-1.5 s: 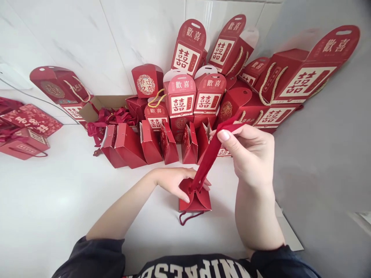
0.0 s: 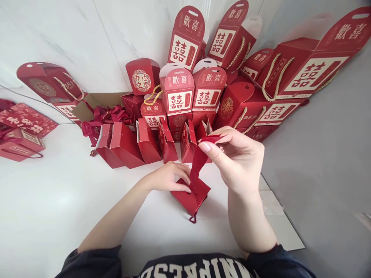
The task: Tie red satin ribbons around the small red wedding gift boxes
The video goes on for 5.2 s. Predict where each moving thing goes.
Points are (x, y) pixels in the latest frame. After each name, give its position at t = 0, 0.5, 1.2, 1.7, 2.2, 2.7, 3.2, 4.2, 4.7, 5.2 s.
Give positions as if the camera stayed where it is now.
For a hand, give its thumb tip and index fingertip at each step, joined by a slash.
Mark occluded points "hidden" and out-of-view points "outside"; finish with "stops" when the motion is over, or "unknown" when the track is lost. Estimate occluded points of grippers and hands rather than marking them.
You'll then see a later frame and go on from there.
small red gift box with cord handle: (191, 195) (192, 194) (197, 196) (183, 181) (186, 182) (186, 189) (186, 190) (184, 186) (181, 193) (183, 194)
red satin ribbon: (198, 162) (204, 160) (209, 162) (202, 152) (170, 152) (182, 163) (186, 171) (183, 187) (180, 190) (181, 193)
left hand: (192, 194)/(196, 191) (195, 196)/(198, 193) (200, 196)/(201, 196) (187, 177)/(186, 176) (191, 180)/(189, 181) (189, 187)/(192, 184) (188, 189)/(189, 187) (188, 189)/(183, 192) (186, 187)/(188, 187) (187, 190)/(189, 190)
right hand: (200, 144)/(209, 152) (212, 139)/(219, 150) (218, 139)/(226, 148) (218, 134)/(226, 141) (184, 146)/(177, 142) (188, 178)/(187, 174) (194, 176)/(193, 163) (165, 241)/(159, 238) (192, 193)/(195, 193) (195, 196)/(193, 194)

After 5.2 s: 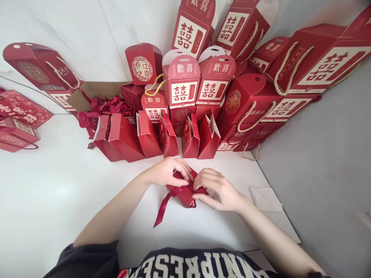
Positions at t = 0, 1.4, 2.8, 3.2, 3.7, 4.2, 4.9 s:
small red gift box with cord handle: (185, 189) (184, 181) (182, 179) stops
left hand: (189, 185)/(191, 185) (178, 176)/(182, 174) stops
right hand: (196, 191)/(194, 189) (188, 174)/(184, 175) (186, 174)/(183, 173) (188, 171)/(182, 172) (189, 172)/(183, 174) (192, 172)/(187, 173) (188, 172)/(185, 174)

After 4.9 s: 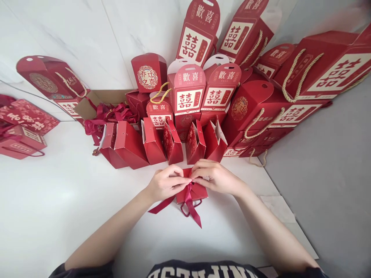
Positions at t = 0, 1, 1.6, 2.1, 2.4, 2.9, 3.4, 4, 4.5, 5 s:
red satin ribbon: (188, 190) (188, 193) (190, 190) (190, 188) (192, 180) (194, 185) (191, 181) (186, 182) (187, 183) (185, 187)
left hand: (186, 181)/(190, 181) (187, 183)/(192, 182) (186, 182)/(192, 182) (186, 181)/(192, 182) (187, 181)/(193, 183) (187, 185)/(195, 185) (188, 183)/(193, 180) (178, 178)/(172, 178) (177, 185)/(167, 190) (167, 199)/(164, 200)
right hand: (195, 180)/(192, 182) (203, 182)/(204, 183) (202, 185)/(193, 175) (201, 181)/(193, 174) (227, 170)/(216, 166) (210, 173)/(207, 190) (203, 177)/(206, 184) (207, 178)/(211, 187) (202, 181)/(212, 188) (205, 182)/(213, 188)

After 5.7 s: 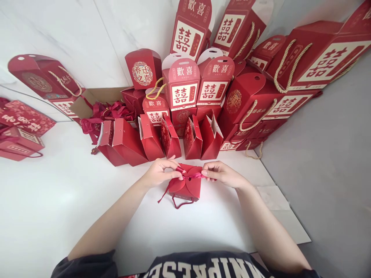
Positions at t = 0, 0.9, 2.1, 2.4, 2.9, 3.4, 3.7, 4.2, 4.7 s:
left hand: (184, 176)/(182, 177) (190, 179)/(187, 178) (189, 177)/(180, 175) (185, 177)/(187, 173) (185, 177)/(188, 180) (186, 179)/(178, 177) (185, 178)/(181, 182) (174, 177)/(170, 181) (169, 170)/(170, 172)
right hand: (203, 173)/(206, 180) (193, 173)/(189, 172) (194, 179)/(189, 180) (192, 177)/(192, 177) (192, 173)/(189, 176) (191, 179)/(189, 176) (191, 178)/(192, 178) (202, 176)/(205, 178) (200, 170)/(196, 167)

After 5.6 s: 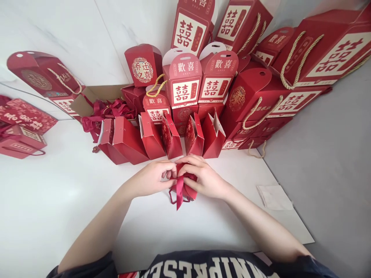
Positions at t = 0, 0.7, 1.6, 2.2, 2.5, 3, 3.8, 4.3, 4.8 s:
red satin ribbon: (181, 183) (184, 179) (185, 176) (185, 179) (187, 178) (181, 181) (182, 179) stops
left hand: (176, 180)/(173, 181) (171, 179)/(178, 181) (179, 171)/(169, 178) (181, 168)/(167, 177) (184, 177)/(167, 178) (185, 185)/(167, 180) (182, 182)/(171, 187) (182, 184)/(165, 181) (182, 186)/(164, 179)
right hand: (184, 179)/(180, 180) (195, 186)/(192, 188) (199, 179)/(194, 178) (187, 201)/(184, 197) (176, 228)/(172, 226) (190, 175)/(192, 178) (193, 171)/(193, 174) (190, 175)/(193, 181) (204, 178)/(215, 185)

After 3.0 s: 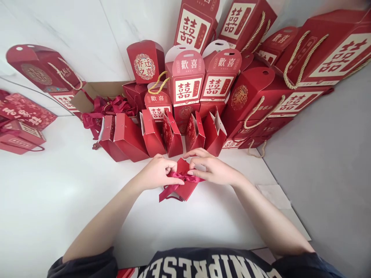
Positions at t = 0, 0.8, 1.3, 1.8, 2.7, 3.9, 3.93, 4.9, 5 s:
left hand: (186, 183)/(168, 178) (183, 179)/(172, 184) (183, 182)/(165, 178) (182, 184)/(164, 177) (184, 186)/(164, 181) (178, 168)/(166, 179) (178, 168)/(166, 178) unknown
right hand: (191, 173)/(192, 176) (194, 169)/(193, 172) (190, 173)/(194, 179) (204, 176)/(215, 184) (193, 173)/(198, 181) (203, 193)/(207, 201) (204, 193)/(207, 202) (191, 172)/(194, 177) (191, 170)/(195, 178)

